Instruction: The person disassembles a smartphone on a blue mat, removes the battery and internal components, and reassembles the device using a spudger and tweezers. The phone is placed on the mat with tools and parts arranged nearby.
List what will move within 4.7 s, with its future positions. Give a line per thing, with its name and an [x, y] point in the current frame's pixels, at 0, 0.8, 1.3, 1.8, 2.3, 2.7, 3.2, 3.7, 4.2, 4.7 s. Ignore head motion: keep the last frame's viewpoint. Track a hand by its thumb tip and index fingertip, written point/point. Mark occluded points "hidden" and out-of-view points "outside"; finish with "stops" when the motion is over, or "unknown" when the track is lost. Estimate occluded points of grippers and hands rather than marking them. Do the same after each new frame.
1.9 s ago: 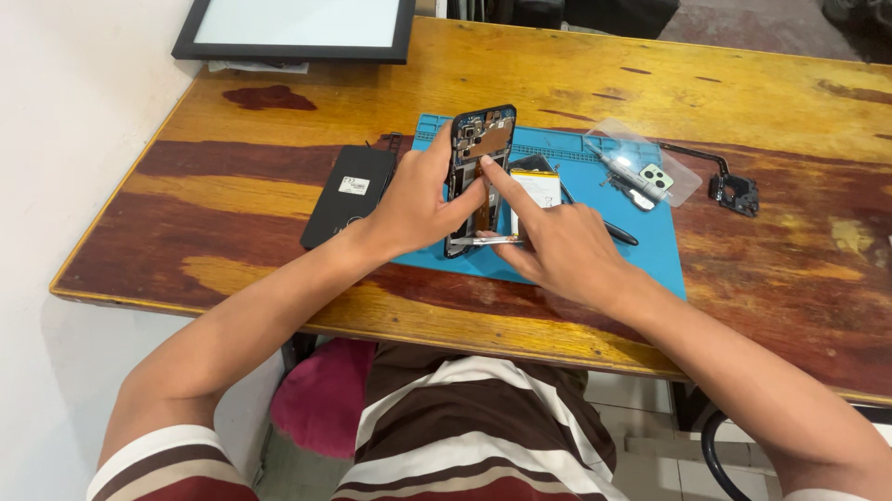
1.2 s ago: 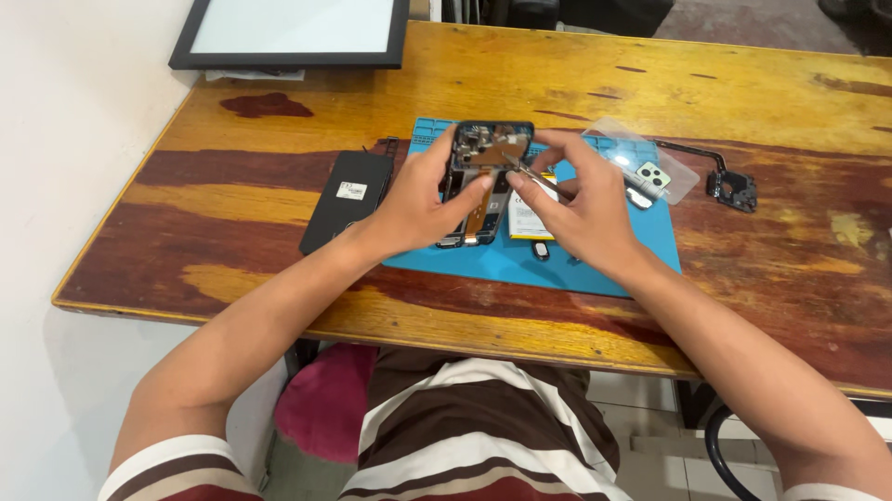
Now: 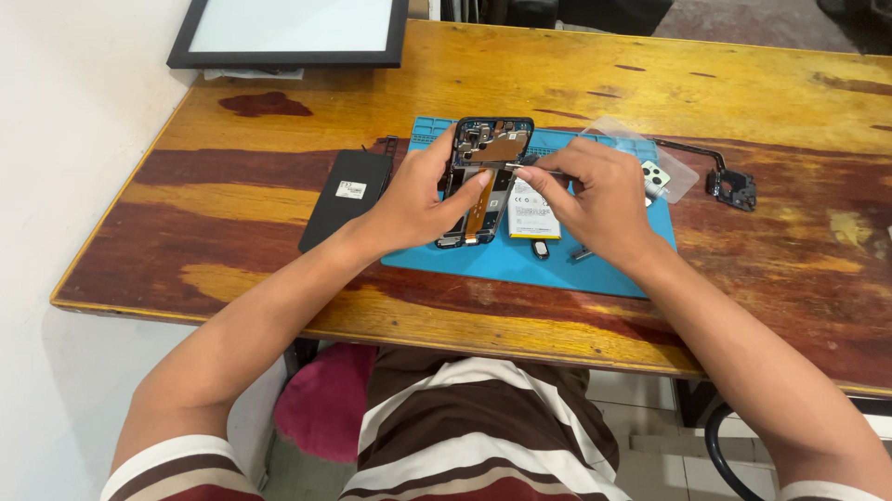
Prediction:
opened smartphone chassis: [482, 180] [482, 183] [483, 188] [488, 179] [485, 177] [483, 174] [482, 171] [478, 158] [482, 160] [508, 138]
metal tweezers: [530, 170] [530, 173] [531, 177] [534, 208] [514, 217] [508, 213] [513, 215] [520, 217] [514, 212] [529, 189]
left hand: [487, 178]/[495, 136] [491, 174]/[497, 149] [490, 180]/[497, 157] [495, 179]/[500, 142] [488, 177]/[491, 145] [488, 176]/[492, 140] [485, 174]/[486, 136] [486, 159]/[478, 106] [489, 169]/[486, 121] [493, 207]/[503, 171]
right hand: [521, 174]/[537, 169] [518, 177]/[538, 175] [518, 182]/[542, 182] [520, 218]/[512, 174] [492, 233]/[492, 155] [497, 225]/[492, 151] [504, 223]/[502, 146] [489, 225]/[480, 214] [492, 233]/[488, 232] [505, 207]/[497, 198]

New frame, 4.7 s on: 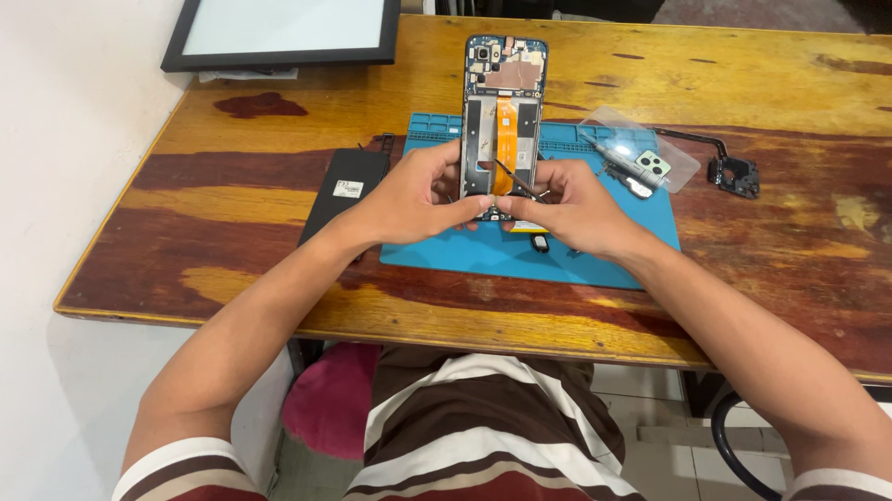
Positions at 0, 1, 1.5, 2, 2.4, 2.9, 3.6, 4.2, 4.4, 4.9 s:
left hand: [487, 205]/[497, 168] [492, 202]/[504, 164] [489, 199]/[505, 162] [489, 197]/[502, 154] [497, 188]/[500, 168] [495, 187]/[499, 167] [490, 181]/[496, 167] [493, 189]/[497, 165] stops
right hand: [501, 205]/[493, 195] [513, 202]/[506, 195] [510, 201]/[504, 203] [505, 204]/[494, 171] [502, 206]/[491, 175] [498, 211]/[489, 180] stops

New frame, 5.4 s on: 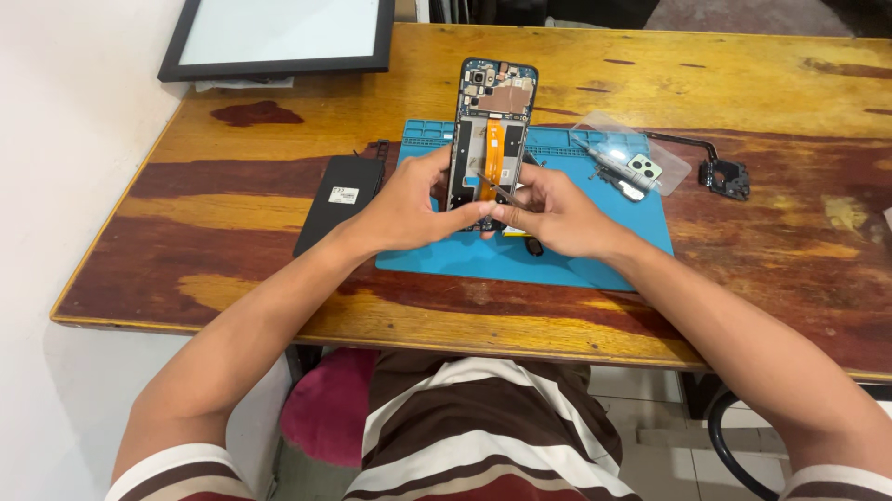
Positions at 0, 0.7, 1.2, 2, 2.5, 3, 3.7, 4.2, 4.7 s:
opened smartphone chassis: [491, 146] [460, 179] [456, 192] [468, 203] [468, 206] [469, 205] [467, 205] [467, 206] [453, 180]
metal tweezers: [507, 196] [503, 223] [498, 230] [513, 181] [511, 181] [513, 182] [518, 186] [517, 187] [493, 241]
left hand: [486, 210]/[492, 167] [463, 174]/[465, 156] [459, 163]/[463, 143] [476, 196]/[479, 155] [477, 189]/[480, 157] [480, 189]/[483, 156] [478, 184]/[483, 159] [479, 188]/[481, 162] [465, 175]/[452, 126]
right hand: [492, 209]/[476, 186] [481, 234]/[462, 218] [477, 244]/[461, 230] [506, 190]/[512, 184] [504, 189]/[515, 181] [506, 192]/[524, 185] [505, 193]/[522, 191] [505, 193]/[524, 193] [493, 258]/[495, 215]

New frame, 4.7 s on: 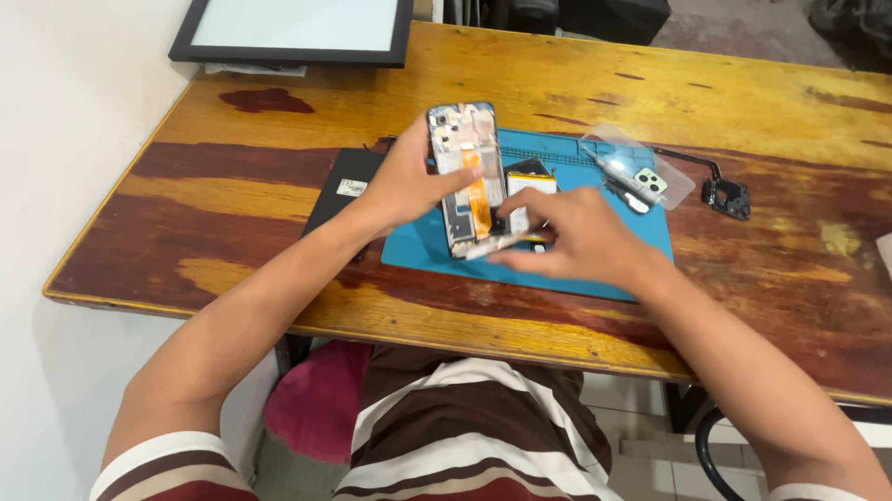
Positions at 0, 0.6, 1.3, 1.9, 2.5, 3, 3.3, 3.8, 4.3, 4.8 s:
opened smartphone chassis: [468, 180] [454, 161] [453, 160] [467, 151] [472, 144] stops
left hand: [481, 175]/[470, 126] [465, 143]/[454, 117] [466, 141]/[454, 115] [485, 190]/[475, 140] [487, 188]/[477, 137] [484, 181]/[477, 135] [484, 182]/[476, 137] [485, 183]/[476, 135] [487, 186]/[476, 137] [485, 194]/[478, 141]
right hand: [504, 259]/[508, 217] [509, 243]/[487, 214] [507, 241]/[485, 210] [517, 229]/[493, 193] [512, 225]/[501, 194] [518, 224]/[502, 194] [510, 221]/[502, 194] [515, 222]/[501, 194] [524, 223]/[498, 193] [532, 233]/[494, 196]

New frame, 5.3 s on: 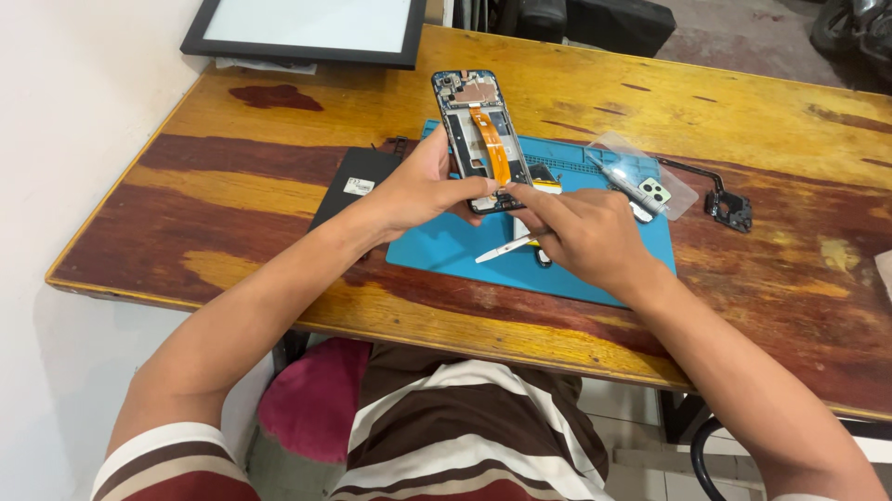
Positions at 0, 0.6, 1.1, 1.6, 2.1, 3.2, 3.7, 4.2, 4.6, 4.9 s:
opened smartphone chassis: [481, 142] [484, 114] [502, 136] [507, 143] [499, 147] [470, 147] [460, 138] [446, 134] [462, 158] [483, 181]
metal tweezers: [514, 245] [545, 194] [543, 200] [555, 204] [533, 219] [534, 197] [557, 181] [547, 181] [574, 141] [559, 163]
white phone battery with yellow edges: [541, 202] [541, 202] [541, 202] [541, 202] [541, 202] [541, 202] [541, 202] [531, 205] [543, 162] [510, 176]
left hand: [490, 185]/[489, 138] [496, 181]/[488, 121] [506, 200]/[508, 146] [507, 203]/[511, 150] [507, 185]/[509, 162] [468, 131]/[477, 136] [457, 125]/[465, 127] [444, 111]/[455, 111] [462, 136]/[474, 138] [479, 161]/[495, 163]
right hand: [519, 219]/[516, 189] [517, 191]/[520, 203] [514, 213]/[509, 215] [513, 223]/[515, 230] [506, 225]/[507, 232] [508, 215]/[506, 219] [519, 175]/[518, 197] [510, 219]/[557, 193] [550, 151]/[560, 151] [525, 171]/[544, 172]

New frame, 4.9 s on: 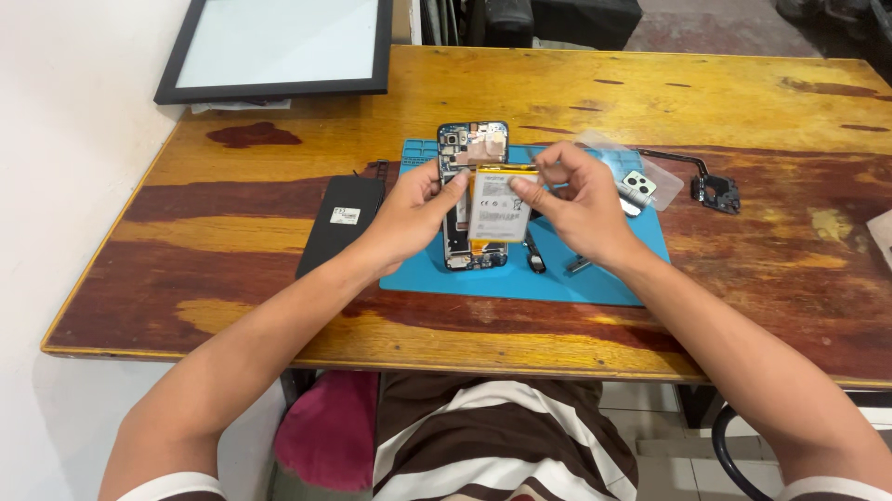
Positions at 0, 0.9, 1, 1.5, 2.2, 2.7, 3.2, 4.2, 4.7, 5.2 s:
metal tweezers: [546, 170] [526, 197] [526, 200] [516, 200] [508, 223] [498, 221] [498, 226] [503, 237] [542, 192] [542, 193]
white phone battery with yellow edges: [502, 205] [486, 207] [486, 210] [477, 209] [473, 208] [462, 210] [461, 217] [481, 208] [493, 222] [490, 222]
left hand: [466, 176]/[483, 176] [489, 216]/[491, 180] [486, 216]/[489, 180] [477, 206]/[480, 175] [474, 189]/[474, 166] [471, 190]/[469, 165] [472, 189]/[471, 162] [477, 189]/[478, 158] [492, 210]/[492, 176] [494, 215]/[492, 178]
right hand: [513, 181]/[532, 179] [506, 197]/[533, 190] [503, 198]/[530, 194] [494, 207]/[523, 180] [485, 234]/[508, 190] [488, 237]/[487, 165] [488, 240]/[486, 167] [487, 264]/[501, 178] [513, 189]/[510, 194] [515, 191]/[521, 201]

